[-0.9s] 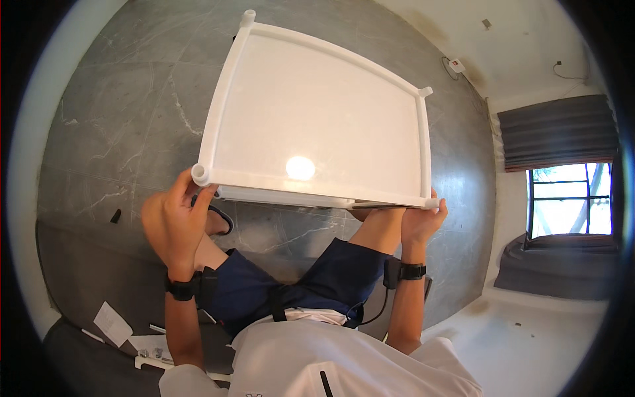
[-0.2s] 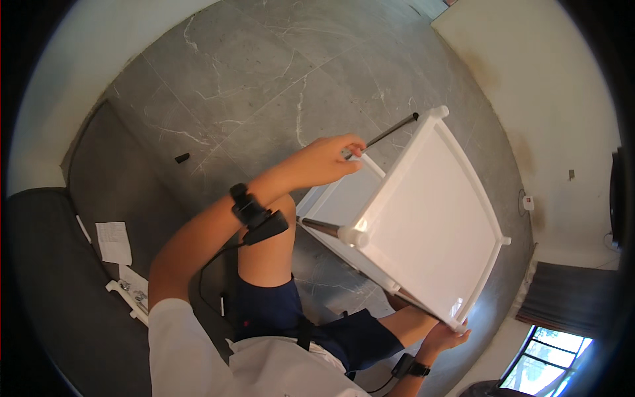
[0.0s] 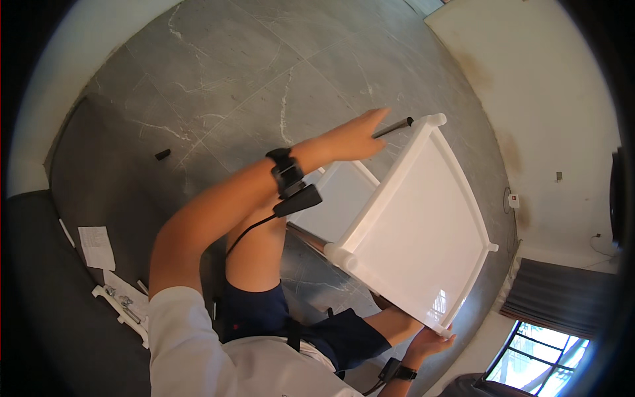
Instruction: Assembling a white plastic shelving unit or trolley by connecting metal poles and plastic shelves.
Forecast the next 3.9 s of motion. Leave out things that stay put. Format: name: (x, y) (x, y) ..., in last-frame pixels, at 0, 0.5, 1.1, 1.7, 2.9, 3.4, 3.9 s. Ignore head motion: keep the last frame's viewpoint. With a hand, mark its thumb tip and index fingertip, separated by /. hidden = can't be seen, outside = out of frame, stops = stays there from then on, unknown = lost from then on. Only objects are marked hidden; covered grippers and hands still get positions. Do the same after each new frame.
white plastic shelf tray: (424, 224) (424, 222) (425, 230) (440, 230) (450, 230) (446, 226) (451, 222)
long metal pole: (377, 135) (390, 132) (393, 135) (375, 159) stops
left hand: (385, 142)/(390, 115) (406, 147)/(416, 119) (411, 137)/(422, 126) (187, 244)/(189, 224) (136, 311)/(123, 307) (149, 280)/(139, 277) (126, 291)/(119, 294)

